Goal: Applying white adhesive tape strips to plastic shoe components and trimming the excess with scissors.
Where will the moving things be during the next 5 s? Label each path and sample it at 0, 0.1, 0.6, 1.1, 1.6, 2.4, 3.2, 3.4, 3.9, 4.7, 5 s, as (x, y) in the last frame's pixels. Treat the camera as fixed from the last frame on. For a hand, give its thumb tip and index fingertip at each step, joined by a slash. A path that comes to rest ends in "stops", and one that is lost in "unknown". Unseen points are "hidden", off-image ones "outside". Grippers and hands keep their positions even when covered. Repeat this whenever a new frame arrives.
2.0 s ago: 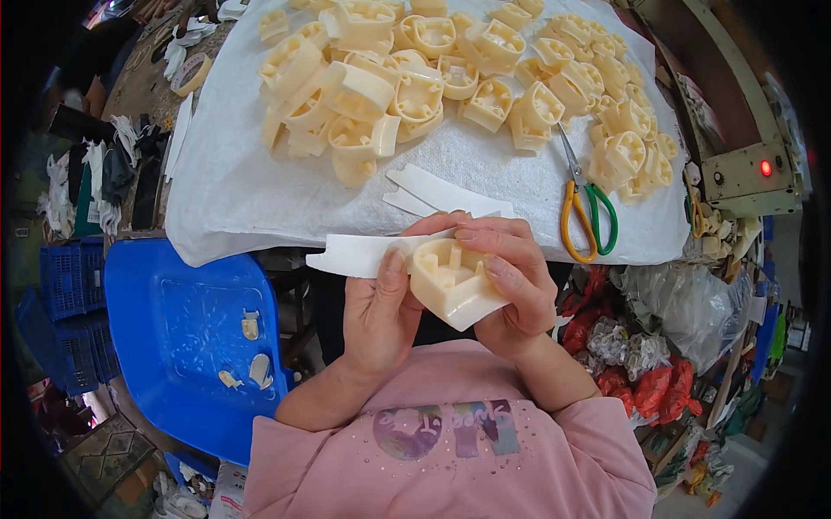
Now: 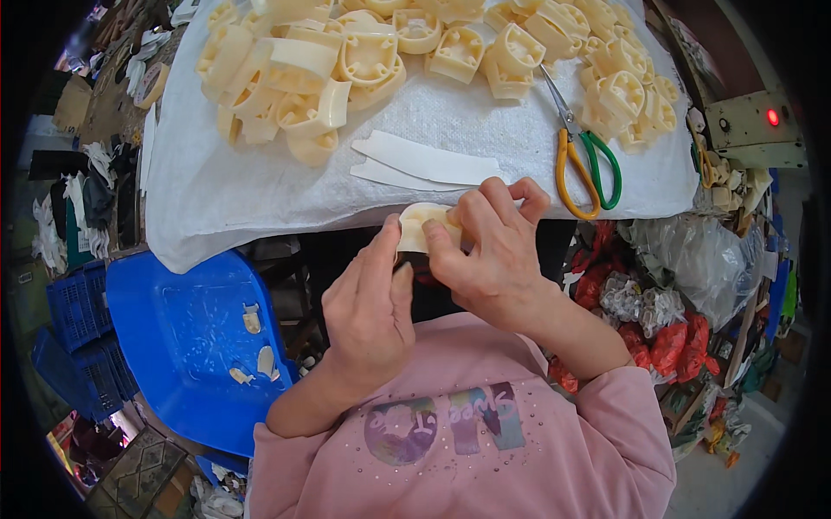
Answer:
cream plastic shoe heel: (426, 228) (427, 221) (426, 260) (433, 250) (440, 265) (435, 253) (444, 255) (444, 254) (444, 258) (434, 236) (448, 251)
white and silver adhesive strip: (422, 206) (419, 198) (402, 240) (413, 253) (427, 255) (428, 225) (444, 226) (444, 227) (446, 230) (451, 229) (453, 230)
left hand: (401, 263)/(396, 221) (397, 277)/(391, 214) (417, 266)/(440, 238) (408, 282)/(401, 258) (431, 268)/(418, 259) (407, 273)/(417, 266) (436, 282)/(433, 287) (438, 281)/(436, 288) (421, 269)/(424, 275) (433, 260)/(421, 259) (443, 261)/(433, 252)
right hand: (440, 253)/(431, 244) (443, 239)/(435, 229) (439, 276)/(434, 265) (438, 267)/(440, 248) (451, 280)/(440, 256) (457, 294)/(439, 251) (497, 256)/(472, 223) (485, 265)/(463, 229) (468, 245)/(451, 197) (480, 243)/(469, 192) (461, 242)/(455, 224)

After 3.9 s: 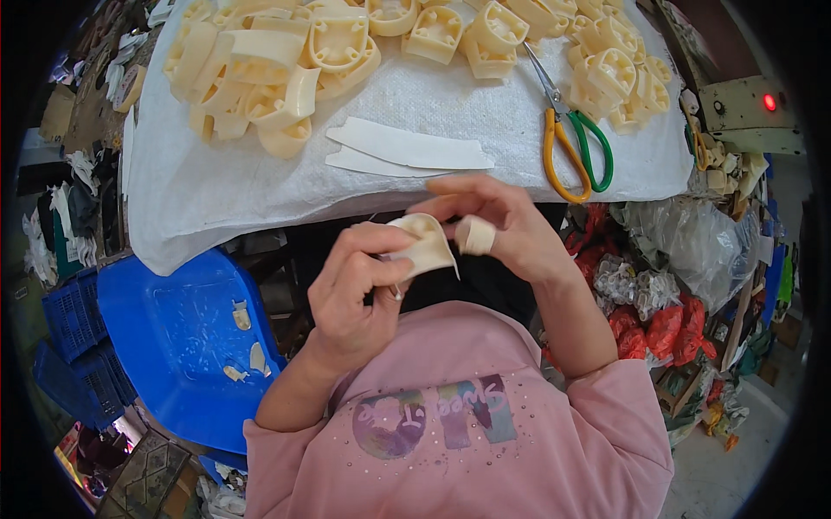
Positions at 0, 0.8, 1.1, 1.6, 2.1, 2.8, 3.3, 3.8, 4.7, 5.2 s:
cream plastic shoe heel: (421, 247) (409, 223) (425, 239) (440, 250) (444, 227) (412, 252) (423, 262) (428, 256) (405, 228) (434, 216)
white and silver adhesive strip: (422, 217) (426, 215) (430, 216) (408, 234) (416, 207) (402, 219) (422, 223) (428, 217) (397, 188) (445, 202)
left hand: (399, 259)/(400, 266) (409, 250)/(395, 249) (419, 251)/(408, 241) (431, 245)/(423, 236) (446, 308)/(445, 271) (391, 215)/(420, 176) (330, 223)/(410, 165) (400, 207)/(407, 160) (317, 204)/(390, 162) (465, 254)/(390, 155)
right hand: (446, 231)/(428, 181) (459, 229)/(445, 175) (439, 228)/(432, 210) (441, 210)/(449, 207) (455, 258)/(452, 150) (420, 288)/(442, 171) (435, 198)/(403, 195) (417, 242)/(396, 208) (461, 210)/(404, 165) (450, 219)/(444, 173)

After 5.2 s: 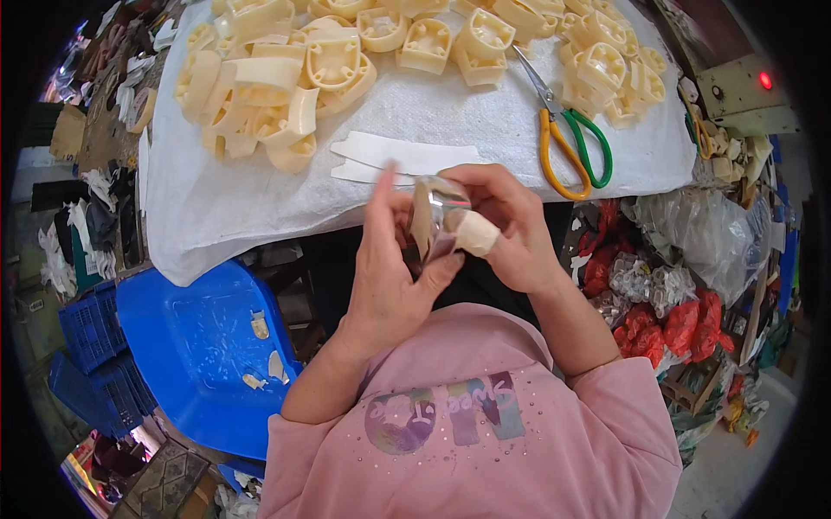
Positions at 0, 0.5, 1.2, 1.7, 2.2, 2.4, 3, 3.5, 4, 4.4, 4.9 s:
cream plastic shoe heel: (435, 221) (440, 256) (441, 231) (422, 221) (452, 223) (463, 222) (448, 243) (407, 246) (352, 270) (264, 336) (268, 340)
white and silver adhesive strip: (444, 208) (430, 231) (444, 193) (435, 185) (434, 223) (438, 213) (469, 254) (433, 254) (369, 268) hidden hidden
white and silver adhesive strip: (406, 156) (406, 156) (406, 156) (406, 156) (406, 156) (406, 156) (406, 156) (406, 156) (406, 156) (386, 151) (391, 148)
left hand: (465, 256)/(392, 167) (432, 273)/(435, 212) (452, 240)/(425, 195) (431, 229)/(420, 186) (438, 265)/(463, 241) (417, 254)/(408, 214) (433, 262)/(427, 258) (390, 261)/(385, 262) (334, 273)/(329, 262) (260, 338)/(255, 329) (338, 226)/(344, 214)
right hand: (449, 223)/(443, 181) (449, 230)/(452, 223) (468, 188)/(431, 189) (434, 225)/(438, 164) (470, 198)/(449, 163) (465, 178)/(454, 188) (439, 203)/(425, 218) (446, 253)/(413, 213) (399, 261)/(389, 207) (440, 174)/(428, 160) (448, 169)/(436, 163)

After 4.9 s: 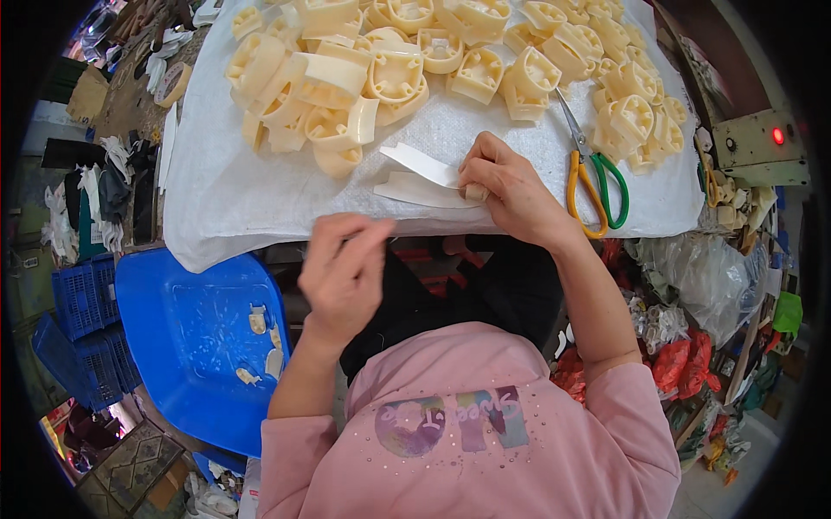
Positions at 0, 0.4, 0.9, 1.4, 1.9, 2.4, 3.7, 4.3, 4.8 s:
white and silver adhesive strip: (431, 167) (427, 174) (426, 173) (430, 171) (633, 142) (420, 213) (392, 121) (343, 102) (318, 91)
left hand: (374, 237)/(384, 225) (423, 229)/(435, 216) (434, 228)/(446, 215) (455, 234)/(465, 210) (454, 228)/(462, 204) (431, 209)/(450, 179) (354, 115)/(385, 53) (327, 102)/(340, 67) (276, 94)/(328, 46)
right hand: (482, 194)/(473, 188) (482, 194)/(473, 188) (479, 188)/(471, 182) (478, 190)/(472, 178) (637, 167)/(642, 155) (469, 237)/(474, 229) (428, 91)/(414, 56) (528, 147)/(518, 101) (505, 154)/(509, 116)

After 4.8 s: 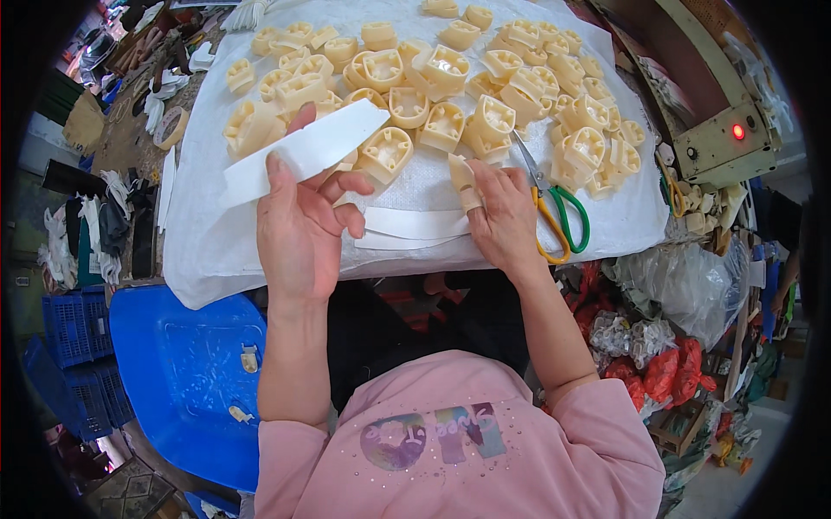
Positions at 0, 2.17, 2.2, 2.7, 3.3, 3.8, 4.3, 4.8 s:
white and silver adhesive strip: (308, 151) (383, 271) (382, 272) (413, 252) (415, 275) (414, 254) (413, 234) (443, 269)
cream plastic shoe heel: (462, 175) (415, 273) (415, 274) (420, 269) (427, 286) (428, 309) (389, 266) (430, 296)
left hand: (276, 155)/(315, 112) (347, 278)/(374, 258) (350, 278)/(377, 258) (393, 280)/(394, 258) (405, 292)/(401, 267) (415, 282)/(403, 291) (377, 292)/(382, 287) (416, 316)/(422, 316)
right hand: (470, 197)/(472, 162) (442, 289)/(424, 278) (442, 289)/(423, 279) (434, 294)/(423, 284) (437, 299)/(427, 281) (447, 311)/(426, 299) (438, 324)/(444, 279) (484, 262)/(463, 257)

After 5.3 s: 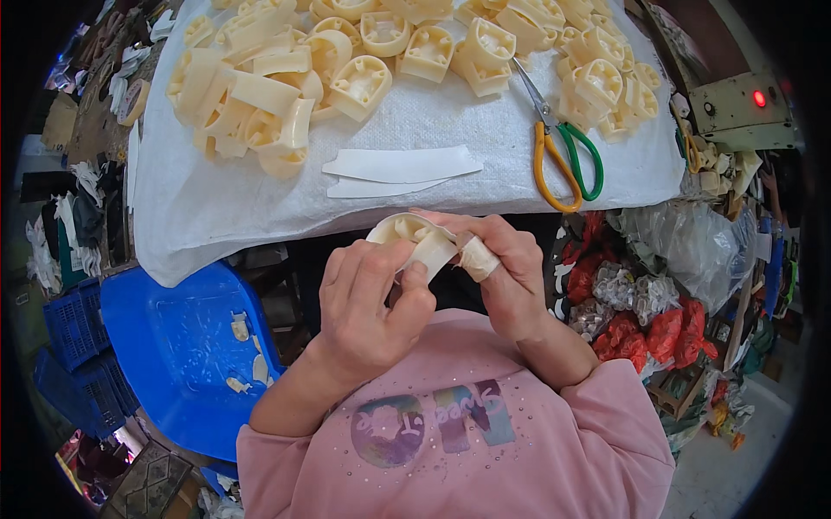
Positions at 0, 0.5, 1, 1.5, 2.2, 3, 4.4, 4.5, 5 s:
white and silver adhesive strip: (415, 215) (451, 217) (408, 216) (425, 224) (402, 237) (417, 228) (416, 230) (412, 239) (410, 205)
cream plastic shoe heel: (415, 245) (424, 257) (412, 238) (433, 254) (436, 243) (439, 241) (429, 266) (431, 270) (411, 243)
left hand: (412, 274)/(409, 283) (418, 286)/(409, 281) (409, 267)/(406, 263) (422, 285)/(423, 286) (429, 248)/(415, 231) (440, 250)/(425, 242) (339, 226)/(419, 175) (372, 226)/(409, 173) (377, 207)/(393, 164)
right hand: (462, 248)/(433, 219) (484, 200)/(458, 201) (455, 244)/(424, 221) (445, 275)/(417, 197) (452, 224)/(445, 217) (452, 235)/(424, 187) (432, 200)/(416, 213) (427, 219)/(419, 227) (424, 250)/(410, 196)

